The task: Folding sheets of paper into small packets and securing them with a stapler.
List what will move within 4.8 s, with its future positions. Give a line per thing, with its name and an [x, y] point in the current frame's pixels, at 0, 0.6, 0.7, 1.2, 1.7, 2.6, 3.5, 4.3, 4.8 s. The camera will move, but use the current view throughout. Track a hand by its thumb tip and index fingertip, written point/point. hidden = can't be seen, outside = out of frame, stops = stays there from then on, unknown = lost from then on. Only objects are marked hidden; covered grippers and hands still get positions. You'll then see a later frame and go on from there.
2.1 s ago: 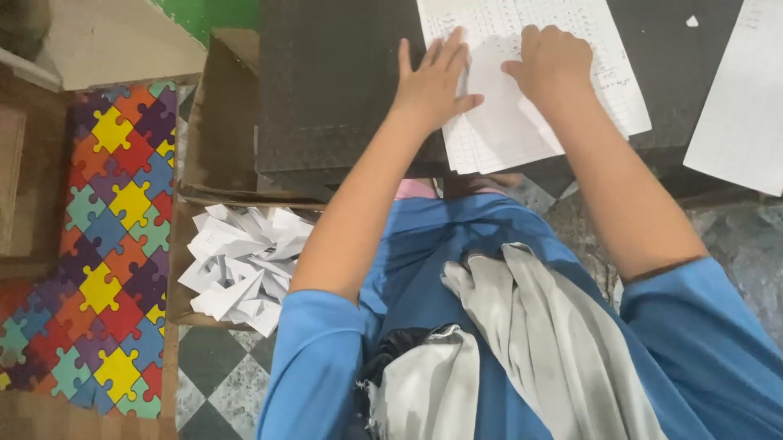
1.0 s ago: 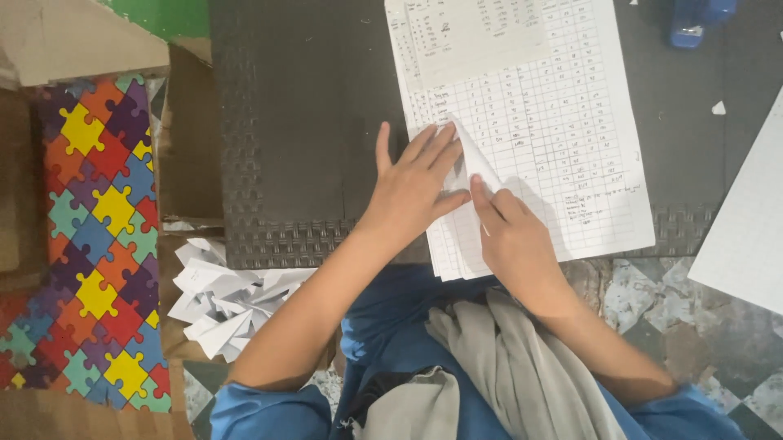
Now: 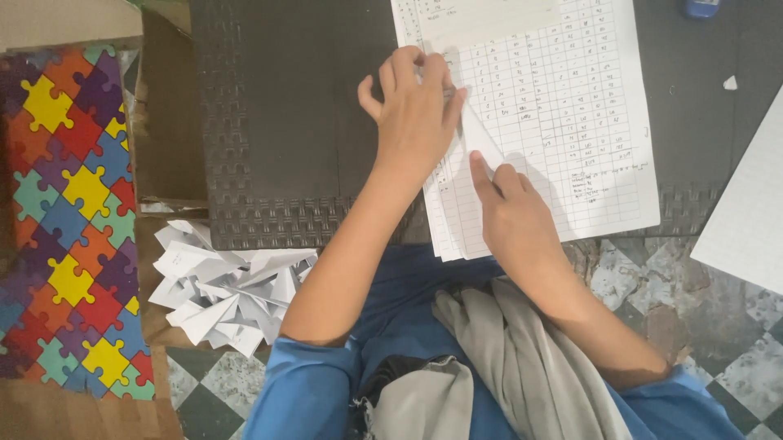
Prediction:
folded white paper packet: [480, 153] [483, 149] [485, 149] [495, 163] [483, 150] [489, 152] [482, 150] [480, 149] [499, 167]
left hand: [457, 93]/[446, 88] [484, 154]/[467, 110] [488, 154]/[469, 109] [495, 126]/[473, 99] [480, 65]/[502, 30] [566, 36]/[574, 34] [572, 34]/[581, 4] [477, 150]/[470, 102] [529, 132]/[468, 91]
right hand: [510, 198]/[477, 158] [493, 199]/[484, 187] [494, 199]/[486, 191] [493, 203]/[486, 196] [511, 203]/[476, 157] [510, 201]/[481, 156] [491, 209]/[474, 160] [482, 204]/[478, 186] [480, 210]/[485, 199]

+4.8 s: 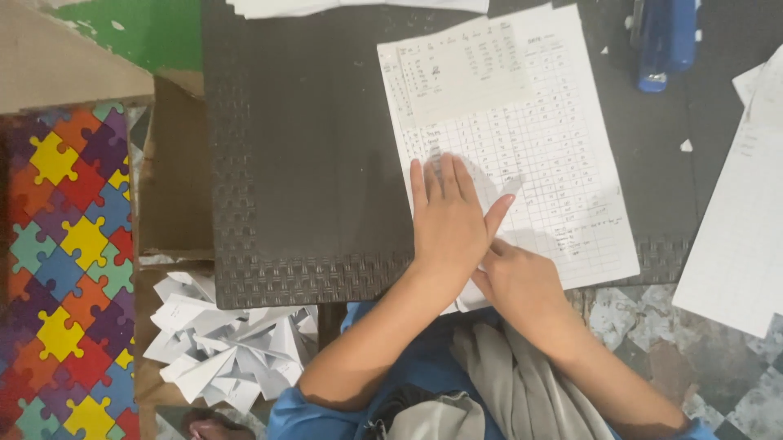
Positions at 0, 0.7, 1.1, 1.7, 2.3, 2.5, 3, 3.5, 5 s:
folded white paper packet: [489, 226] [478, 222] [477, 231] [486, 244] [485, 273] [258, 184] [254, 356] hidden hidden
blue stapler: [664, 37] [664, 37] [664, 37] [664, 37] [664, 37] [664, 37] [664, 37] [664, 37] [420, 67]
left hand: [514, 197]/[457, 160] [462, 211]/[460, 167] [458, 211]/[454, 164] [465, 205]/[463, 169] [443, 267]/[426, 238] [189, 262]/[147, 231] [261, 355]/[234, 388] [150, 246]/[54, 296] [459, 152]/[425, 107]
right hand: [474, 266]/[478, 254] [488, 269]/[482, 239] [528, 207]/[502, 234] [540, 234]/[513, 277] [615, 210]/[567, 246] [606, 215]/[566, 248] [598, 211]/[567, 245] outside [425, 86]/[424, 57]

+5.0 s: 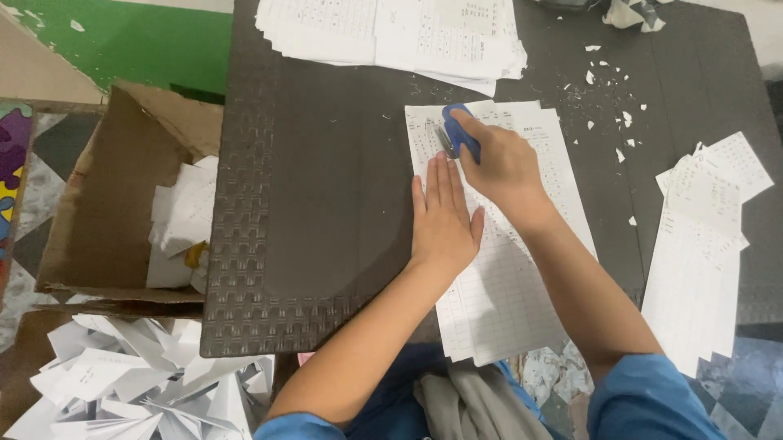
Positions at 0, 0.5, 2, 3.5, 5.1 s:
blue stapler: [460, 132] [465, 133] [632, 158] [626, 162] [626, 162]
ledger sheet with attached slip: [514, 232] [514, 232] [536, 244] [532, 236] [684, 241]
stack of ledger sheets: [450, 332] [450, 332] [454, 315] [455, 338] [455, 338]
left hand: [482, 208]/[453, 165] [475, 209]/[447, 166] [511, 231]/[505, 181] [508, 158]/[501, 156] [458, 165]/[463, 132]
right hand: [462, 148]/[460, 124] [460, 156]/[453, 117] [598, 165]/[663, 123] [505, 173]/[546, 116] [722, 118]/[732, 116]

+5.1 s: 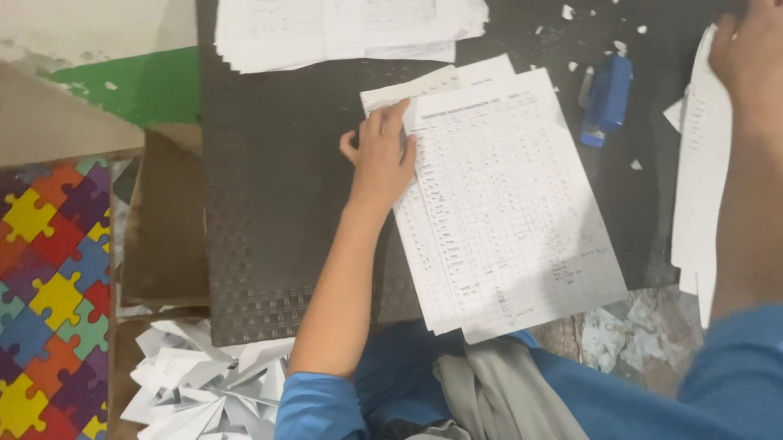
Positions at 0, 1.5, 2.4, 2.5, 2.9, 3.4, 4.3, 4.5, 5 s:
blue stapler: [607, 98] [424, 103] [420, 80] [425, 93] [413, 108] [399, 76] [477, 96] stops
ledger sheet with attached slip: [710, 171] [661, 187] stops
handwritten ledger sheet: [514, 205] [490, 202] [500, 199] [498, 200] [495, 196] [503, 194] [511, 196] stops
left hand: [410, 138]/[409, 103] [453, 194]/[421, 157] [450, 192]/[418, 157] [451, 192]/[417, 157] [451, 191]/[416, 156] [451, 191]/[416, 156] [450, 192]/[417, 157] [450, 192]/[418, 158] [456, 194]/[424, 158]
right hand: [733, 14]/[747, 9] [437, 112]/[411, 86] [424, 95]/[411, 52] [432, 108]/[415, 67] [422, 118]/[402, 92] [401, 96]/[395, 54] [405, 108]/[396, 98] [404, 109]/[397, 99] unknown

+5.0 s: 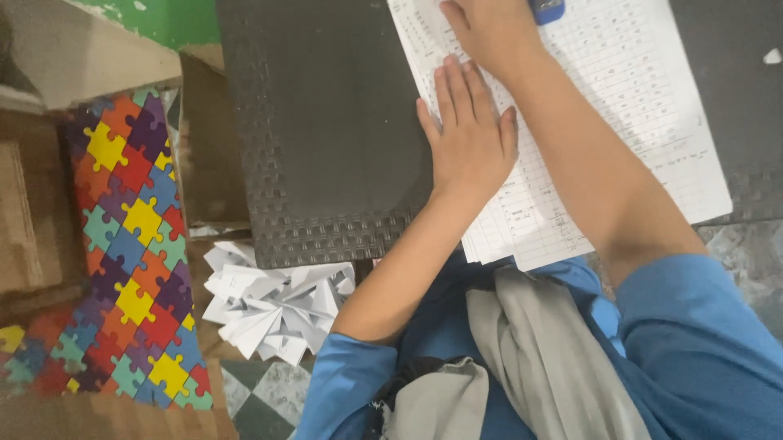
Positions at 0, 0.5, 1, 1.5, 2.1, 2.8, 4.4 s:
handwritten ledger sheet: [587, 110] [589, 106] [572, 69] [566, 70] [566, 70] [571, 82] [575, 91]
left hand: [508, 110]/[470, 65] [433, 0]/outside outside outside outside outside outside

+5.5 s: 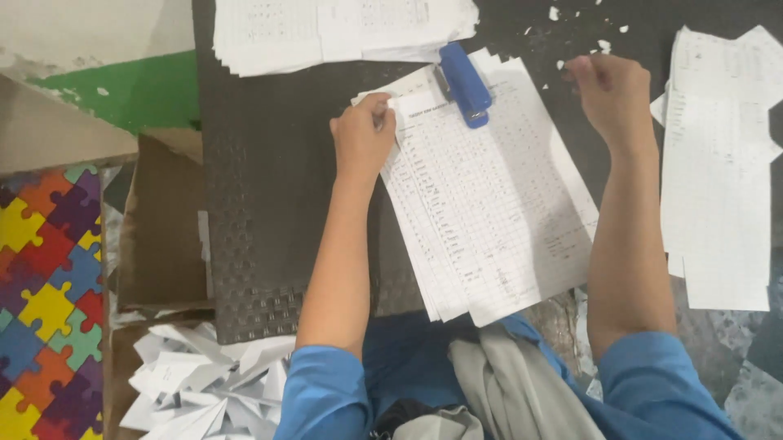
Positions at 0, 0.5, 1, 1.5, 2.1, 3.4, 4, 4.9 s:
blue stapler: [464, 84] [539, 87] [602, 154] [602, 154] [602, 154] [602, 154] hidden hidden
stack of ledger sheets: [418, 251] [418, 251] [474, 194] [477, 212] [473, 213] [471, 206] stops
right hand: [580, 58]/[564, 80] [542, 105]/[551, 66] [570, 292]/[569, 254] [564, 306]/[568, 264] [566, 306]/[567, 267] [553, 307]/[562, 252] [551, 301]/[570, 242] [543, 300]/[557, 248]

